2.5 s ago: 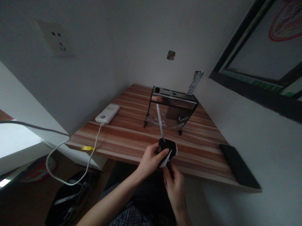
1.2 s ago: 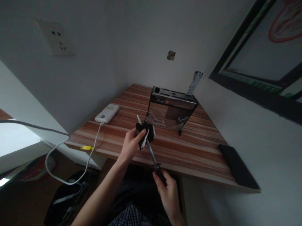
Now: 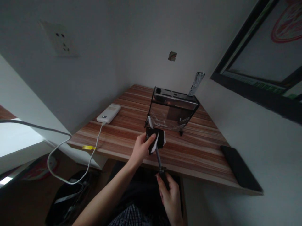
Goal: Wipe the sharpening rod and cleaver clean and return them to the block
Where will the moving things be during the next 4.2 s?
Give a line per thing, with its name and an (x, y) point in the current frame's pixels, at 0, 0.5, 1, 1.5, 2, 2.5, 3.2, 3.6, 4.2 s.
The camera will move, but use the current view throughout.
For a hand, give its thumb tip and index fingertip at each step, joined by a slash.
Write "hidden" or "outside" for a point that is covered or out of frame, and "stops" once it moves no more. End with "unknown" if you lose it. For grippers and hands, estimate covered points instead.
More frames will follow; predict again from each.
steel sharpening rod with black handle: (158, 153) (164, 143) (162, 144) (157, 140) (152, 146) (150, 149) (158, 140) (161, 142) (155, 140)
black cloth with white edging: (156, 139) (168, 155) (165, 155) (161, 148) (146, 125) (141, 123) (163, 150) (165, 153) (159, 149)
left hand: (156, 134)/(155, 140) (169, 155)/(168, 156) (168, 155)/(166, 156) (162, 145)/(161, 146) (147, 121)/(146, 125) (140, 118)/(141, 122) (164, 149)/(161, 153) (167, 156)/(167, 154) (162, 148)/(160, 149)
right hand: (157, 177)/(156, 175) (163, 168)/(160, 168) (161, 169)/(159, 167) (158, 169)/(157, 167) (156, 173)/(153, 170) (155, 176)/(153, 171) (159, 169)/(157, 166) (162, 166)/(160, 163) (158, 168)/(155, 164)

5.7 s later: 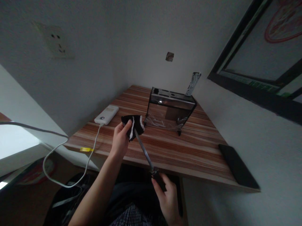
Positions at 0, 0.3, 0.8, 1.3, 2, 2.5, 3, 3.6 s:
steel sharpening rod with black handle: (146, 153) (147, 153) (147, 152) (146, 150) (153, 145) (156, 144) (152, 144) (155, 145)
black cloth with white edging: (134, 125) (135, 126) (136, 127) (121, 118) (151, 146) (153, 151) (157, 156) (159, 156)
left hand: (133, 121)/(134, 123) (135, 121)/(136, 124) (135, 123)/(136, 125) (119, 113)/(120, 115) (148, 141)/(151, 144) (150, 150)/(153, 152) (160, 161)/(159, 159) (162, 162)/(162, 158)
right hand: (153, 180)/(152, 175) (155, 179)/(155, 175) (154, 179)/(155, 175) (156, 181)/(156, 178) (158, 171)/(156, 166) (161, 167)/(156, 175) (158, 170)/(154, 178) (157, 170)/(154, 175)

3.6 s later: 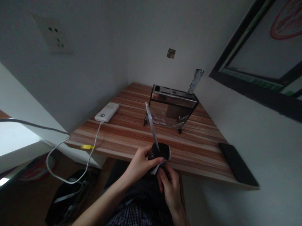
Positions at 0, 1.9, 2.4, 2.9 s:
black cloth with white edging: (160, 154) (138, 124) (134, 122) (136, 126)
left hand: (164, 159)/(163, 155) (140, 119)/(138, 123) (134, 117)/(134, 121) (137, 123)/(139, 127)

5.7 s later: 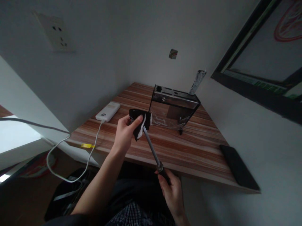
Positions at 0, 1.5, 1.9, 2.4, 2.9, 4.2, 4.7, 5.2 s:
steel sharpening rod with black handle: (152, 148) hidden (166, 138) (167, 141) (165, 142) (151, 148) (150, 150) (157, 153)
black cloth with white edging: (141, 121) (155, 135) (167, 150) (168, 154) (165, 154) (139, 120) (139, 123) (152, 134)
left hand: (142, 117)/(142, 121) (158, 131)/(155, 138) (171, 148)/(168, 153) (171, 158)/(169, 158) (171, 157)/(169, 154) (143, 116)/(141, 122) (141, 117)/(141, 122) (154, 130)/(152, 136)

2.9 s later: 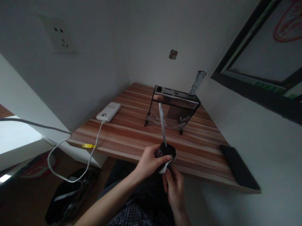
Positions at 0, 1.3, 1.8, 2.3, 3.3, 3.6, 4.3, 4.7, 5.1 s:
steel sharpening rod with black handle: (165, 142) (151, 148) (150, 150) (157, 153) (162, 138) (157, 136) (160, 141) stops
black cloth with white edging: (166, 154) (140, 121) (140, 123) (152, 134) (164, 150) (162, 150) (148, 128) (136, 116) (136, 114)
left hand: (172, 157)/(169, 154) (143, 116)/(142, 122) (141, 118)/(141, 122) (155, 131)/(152, 136) (169, 152)/(167, 151) (168, 150)/(164, 149) (153, 124)/(150, 128) (141, 111)/(139, 115) (136, 108)/(136, 115)
right hand: (165, 168)/(162, 174) (157, 177)/(154, 176) (157, 180)/(155, 178) (160, 175)/(155, 176) (164, 163)/(161, 166) (164, 162)/(163, 158) (167, 161)/(163, 159) stops

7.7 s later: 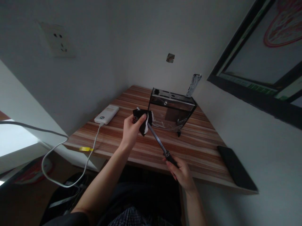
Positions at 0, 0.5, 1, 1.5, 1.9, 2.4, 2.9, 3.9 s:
black cloth with white edging: (143, 120) (136, 113) (150, 125) (165, 147) (164, 149) (161, 147) (150, 133) (136, 116)
left hand: (146, 115)/(145, 119) (138, 107)/(138, 113) (152, 121)/(151, 127) (170, 145)/(166, 148) (170, 149)/(166, 151) (167, 145)/(163, 146) (154, 129)/(152, 132) (136, 111)/(137, 115)

